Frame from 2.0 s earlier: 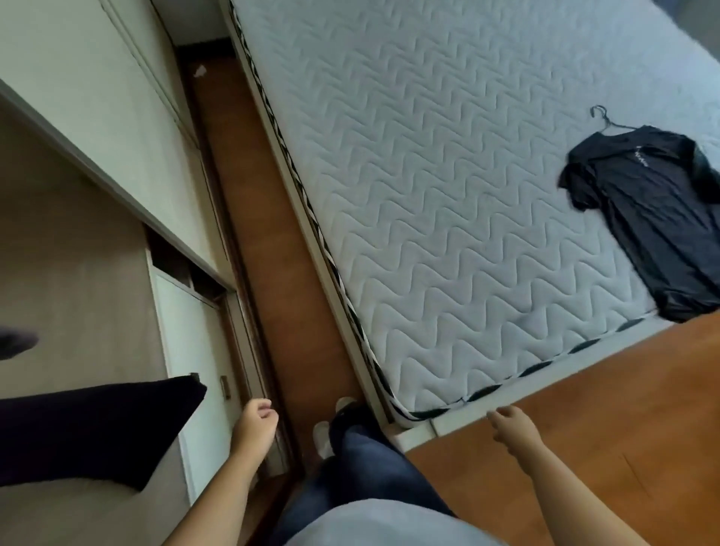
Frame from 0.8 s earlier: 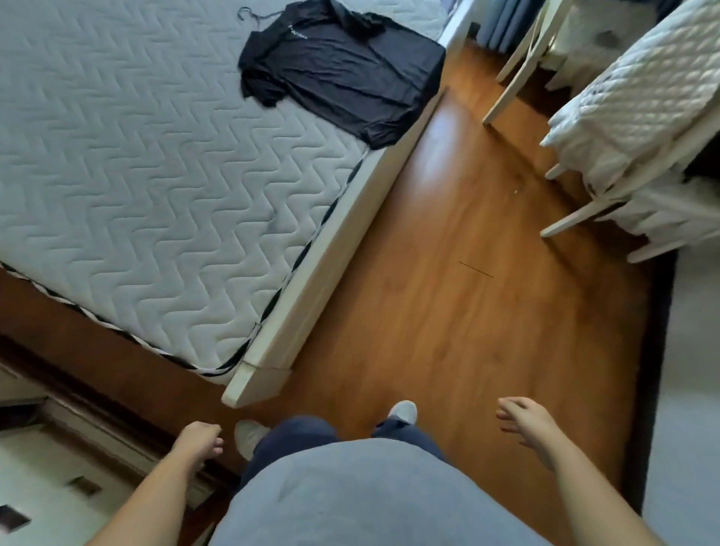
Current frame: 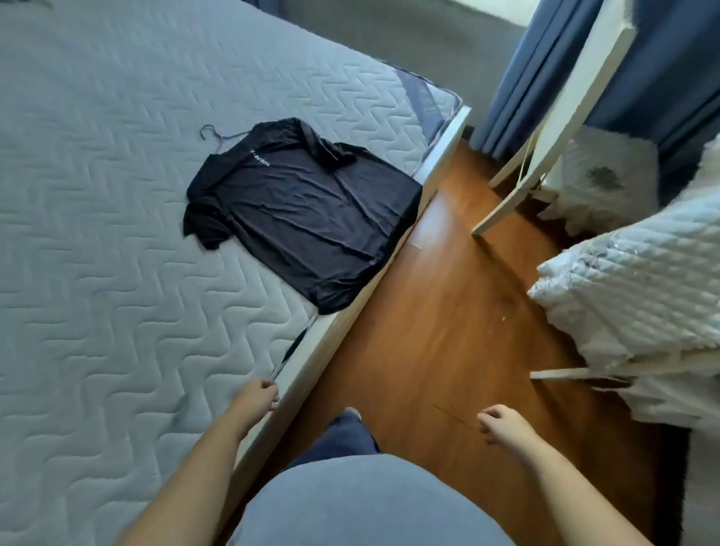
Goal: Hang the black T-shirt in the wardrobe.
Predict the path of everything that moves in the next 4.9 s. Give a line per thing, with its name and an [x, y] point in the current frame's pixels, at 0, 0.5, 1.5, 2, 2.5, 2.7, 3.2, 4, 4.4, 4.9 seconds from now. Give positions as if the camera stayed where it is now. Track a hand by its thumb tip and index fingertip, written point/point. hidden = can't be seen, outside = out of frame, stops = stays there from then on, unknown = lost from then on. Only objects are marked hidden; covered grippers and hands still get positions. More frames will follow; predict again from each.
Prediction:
black T-shirt on purple hanger: [306, 212] [306, 212] [306, 212] [289, 209] [311, 224] [336, 231] [362, 217] [305, 260] [362, 539] outside
left hand: [276, 387]/[279, 394] [299, 272]/[297, 274] [218, 197]/[215, 203] [194, 188]/[188, 195] [218, 199]/[220, 208] [245, 209]/[247, 214] [296, 216]/[295, 230] [279, 440]/[270, 468] outside outside
right hand: [478, 413]/[477, 417] [452, 215]/[448, 219] [316, 132]/[317, 136] [283, 123]/[286, 123] [322, 144]/[325, 147] [355, 158]/[354, 161] [377, 128]/[375, 133] [228, 114]/[256, 107] [206, 427]/[236, 372] outside

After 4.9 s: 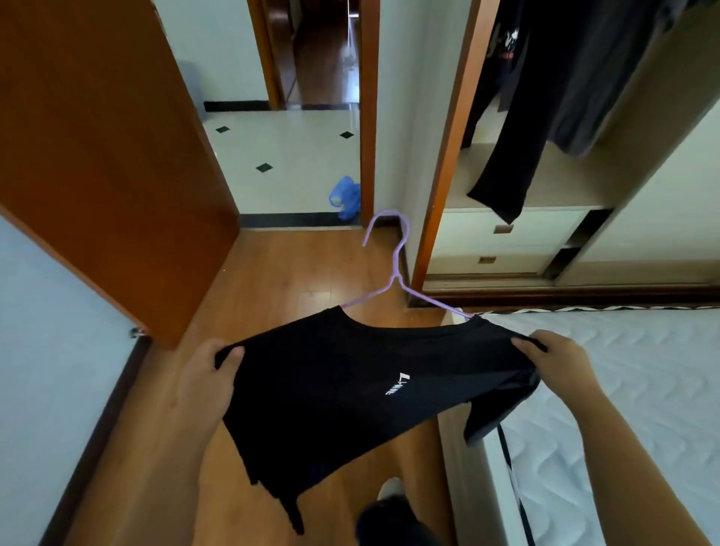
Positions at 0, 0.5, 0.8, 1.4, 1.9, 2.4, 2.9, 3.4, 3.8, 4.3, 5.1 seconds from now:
black T-shirt on purple hanger: [360, 394] [380, 266] [385, 201] [531, 178] [610, 229] [664, 215] [709, 187] [685, 135] [709, 107] outside outside
left hand: [237, 338]/[240, 344] [292, 219]/[292, 227] [330, 155]/[333, 153] [485, 128]/[485, 134] [593, 164]/[585, 167] [698, 141]/[685, 148] [698, 107]/[688, 113] [671, 63]/[656, 72] [695, 19]/[683, 25] [719, 0]/[716, 2] outside
right hand: [514, 337]/[524, 358] [482, 223]/[487, 230] [478, 166]/[485, 176] [642, 185]/[642, 197] [689, 279]/[678, 276] outside outside outside outside outside outside

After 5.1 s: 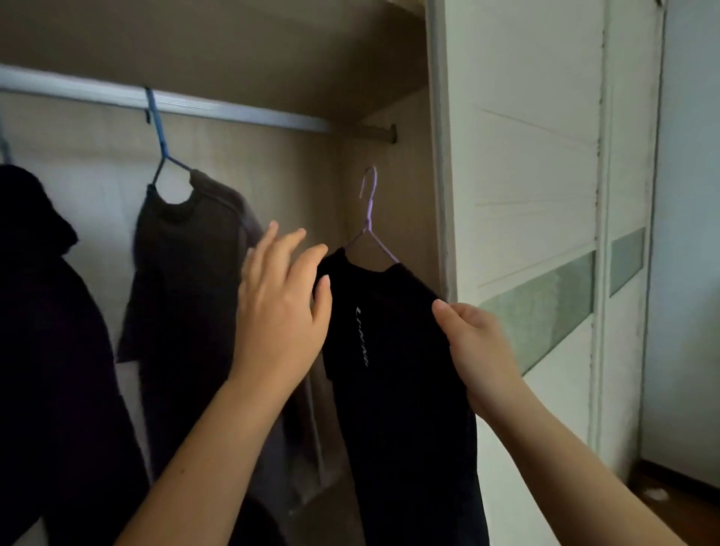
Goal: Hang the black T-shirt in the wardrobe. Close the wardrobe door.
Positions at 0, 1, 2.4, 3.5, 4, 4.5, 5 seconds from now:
black T-shirt on purple hanger: [403, 405] [291, 281] [349, 362] [349, 362] [349, 362] hidden hidden
white sliding wardrobe door with glass strip: [529, 281] [529, 281] [529, 281] [525, 264] [489, 313] [369, 369] [150, 432]
left hand: [319, 279]/[318, 253] [242, 221]/[239, 197] [273, 242]/[252, 207] [341, 302]/[327, 280] [263, 429]/[270, 404] outside unknown
right hand: [434, 294]/[429, 326] [295, 169]/[296, 191] [368, 234]/[368, 213] [444, 271]/[470, 279] [359, 311]/[400, 299] [183, 396]/[242, 354] outside

